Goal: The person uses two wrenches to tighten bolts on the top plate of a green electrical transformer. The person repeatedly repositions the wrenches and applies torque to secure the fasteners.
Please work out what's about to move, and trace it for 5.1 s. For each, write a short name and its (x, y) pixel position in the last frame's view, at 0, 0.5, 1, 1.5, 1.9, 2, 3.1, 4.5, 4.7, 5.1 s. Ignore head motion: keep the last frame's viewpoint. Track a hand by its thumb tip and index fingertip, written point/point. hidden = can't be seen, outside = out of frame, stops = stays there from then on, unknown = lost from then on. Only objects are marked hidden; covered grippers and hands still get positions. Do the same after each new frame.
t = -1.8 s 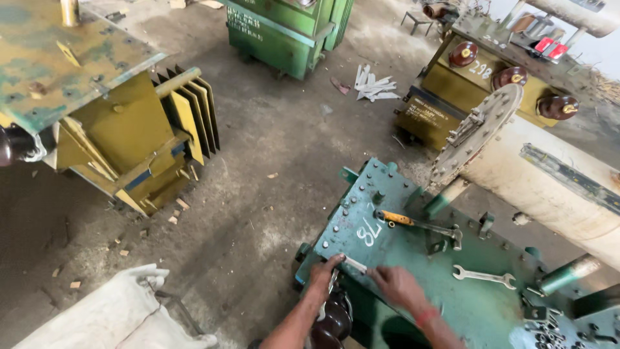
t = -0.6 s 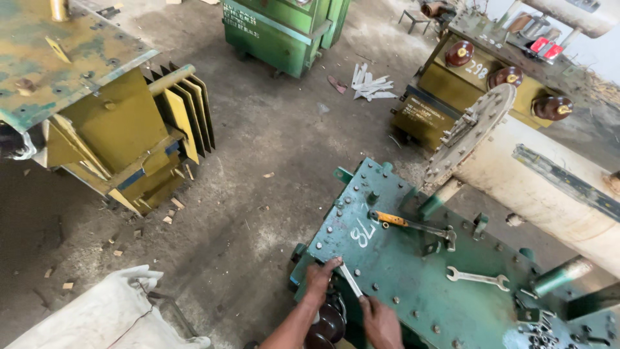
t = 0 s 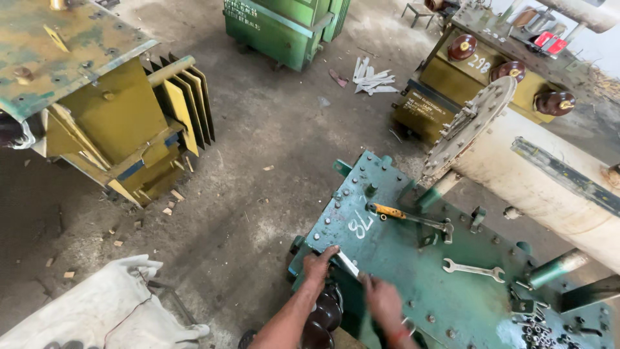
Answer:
long silver ring spanner: (360, 277) (373, 240) (376, 262) (348, 278) (376, 252) (376, 262) (374, 243) (386, 262) (352, 299) (384, 240)
right hand: (354, 272)/(358, 282) (368, 239)/(383, 241) (365, 262)/(376, 270) (352, 281)/(354, 284) (364, 249)/(378, 251) (362, 262)/(372, 270) (365, 249)/(380, 253) (382, 276)/(410, 282) (359, 308)/(374, 320) (392, 248)/(406, 239)

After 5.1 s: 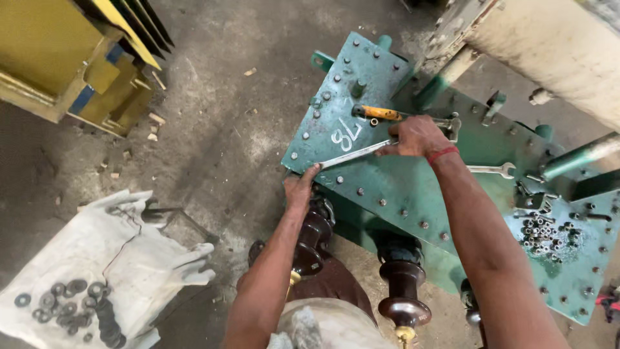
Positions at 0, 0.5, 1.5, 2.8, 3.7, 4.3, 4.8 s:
long silver ring spanner: (372, 149) (344, 213) (341, 214) (368, 159) (363, 183) (370, 166) (350, 214)
right hand: (381, 158)/(399, 145) (347, 225)/(366, 237) (350, 230)/(365, 240) (379, 161)/(400, 153) (371, 195)/(394, 195) (375, 173)/(403, 171) (350, 230)/(362, 241)

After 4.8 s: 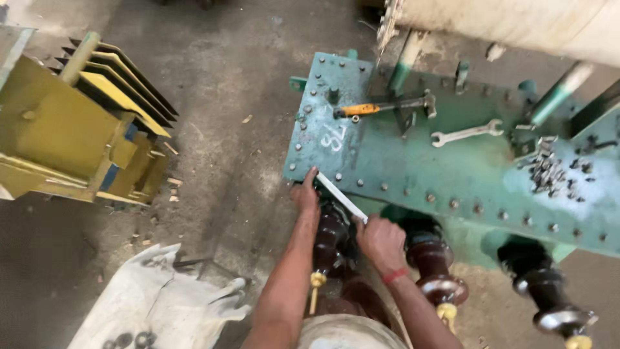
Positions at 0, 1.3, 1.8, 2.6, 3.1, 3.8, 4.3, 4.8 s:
long silver ring spanner: (351, 207) (346, 201) (354, 153) (348, 193) (343, 185) (353, 194) (357, 200) (356, 207)
silver open-ended wrench: hidden hidden hidden hidden (311, 233) (338, 215) (335, 219) (334, 219)
left hand: (313, 170)/(309, 172) (307, 168)/(302, 167) (308, 172)/(301, 169) (306, 171)/(301, 169) (315, 204)/(317, 203) (329, 182)/(329, 185) stops
right hand: (355, 221)/(370, 229) (357, 203)/(374, 218) (359, 151)/(381, 144) (361, 201)/(375, 211) (341, 185)/(345, 185) (360, 199)/(366, 212) (361, 200)/(366, 215) (357, 204)/(363, 226)

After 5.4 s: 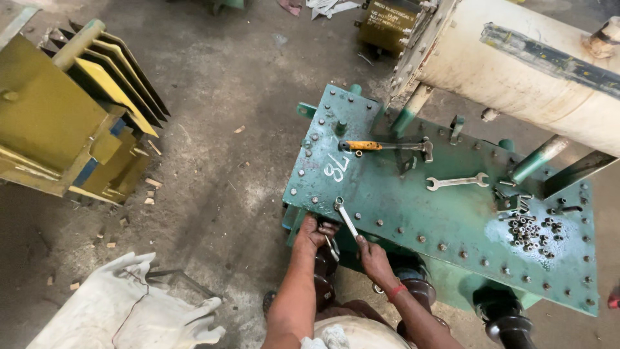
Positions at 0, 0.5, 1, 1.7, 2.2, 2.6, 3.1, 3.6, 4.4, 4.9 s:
long silver ring spanner: (356, 236) (355, 237) (357, 241) (386, 229) (379, 216) (379, 209) (355, 241) (377, 208) (379, 209) (361, 240)
silver open-ended wrench: (330, 244) (330, 244) (330, 246) (300, 243) (325, 240) (327, 253) (340, 250) (341, 244) stops
left hand: (324, 205)/(330, 211) (324, 206)/(329, 211) (325, 209)/(327, 212) (289, 209)/(310, 222) (329, 229)/(330, 223) (331, 224)/(330, 220) (331, 224)/(328, 216) (334, 222)/(333, 217) (333, 212)/(334, 213) (337, 207)/(337, 205)
right hand: (361, 237)/(362, 257) (360, 236)/(360, 254) (361, 239)/(361, 258) (393, 233)/(382, 247) (378, 214)/(383, 220) (375, 208)/(378, 209) (361, 241)/(361, 248) (372, 204)/(379, 207) (376, 206)/(383, 211) (365, 239)/(368, 245)

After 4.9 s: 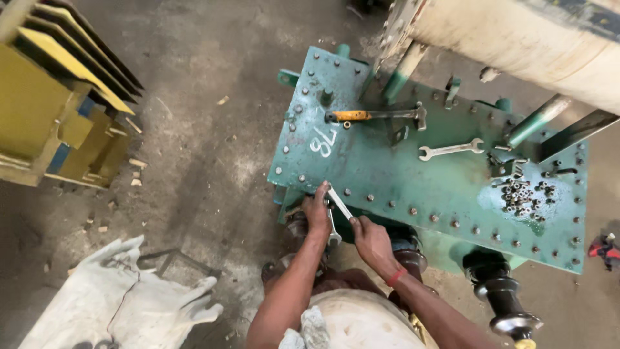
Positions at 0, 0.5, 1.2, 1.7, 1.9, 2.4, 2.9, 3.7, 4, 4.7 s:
long silver ring spanner: (351, 218) (381, 185) (371, 168) (351, 233) (379, 184) (365, 217) (378, 182) (373, 187) (376, 194) (374, 184)
right hand: (355, 218)/(358, 223) (384, 184)/(404, 188) (383, 172)/(401, 161) (356, 253)/(372, 257) (392, 194)/(411, 189) (360, 232)/(379, 243) (385, 189)/(402, 183) (389, 193)/(407, 186) (386, 209)/(406, 208) (382, 191)/(396, 184)

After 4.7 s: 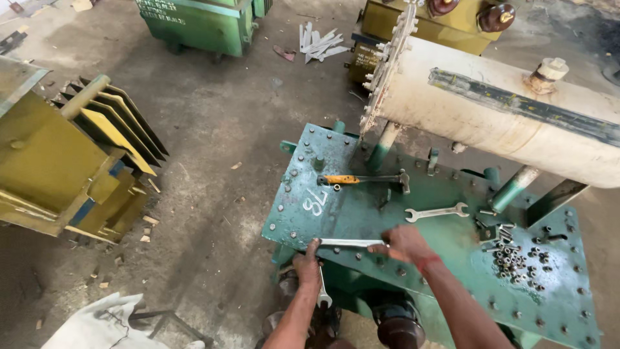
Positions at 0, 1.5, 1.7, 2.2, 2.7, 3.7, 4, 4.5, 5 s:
long silver ring spanner: (361, 243) (357, 271) (360, 237) (343, 292) (364, 241) (362, 243) (359, 252) (361, 233) (362, 241)
right hand: (368, 250)/(383, 244) (366, 278)/(385, 287) (373, 234)/(391, 233) (352, 293)/(369, 310) (370, 241)/(383, 242) (369, 239)/(385, 240) (362, 263)/(386, 272) (371, 229)/(389, 225) (369, 250)/(392, 244)

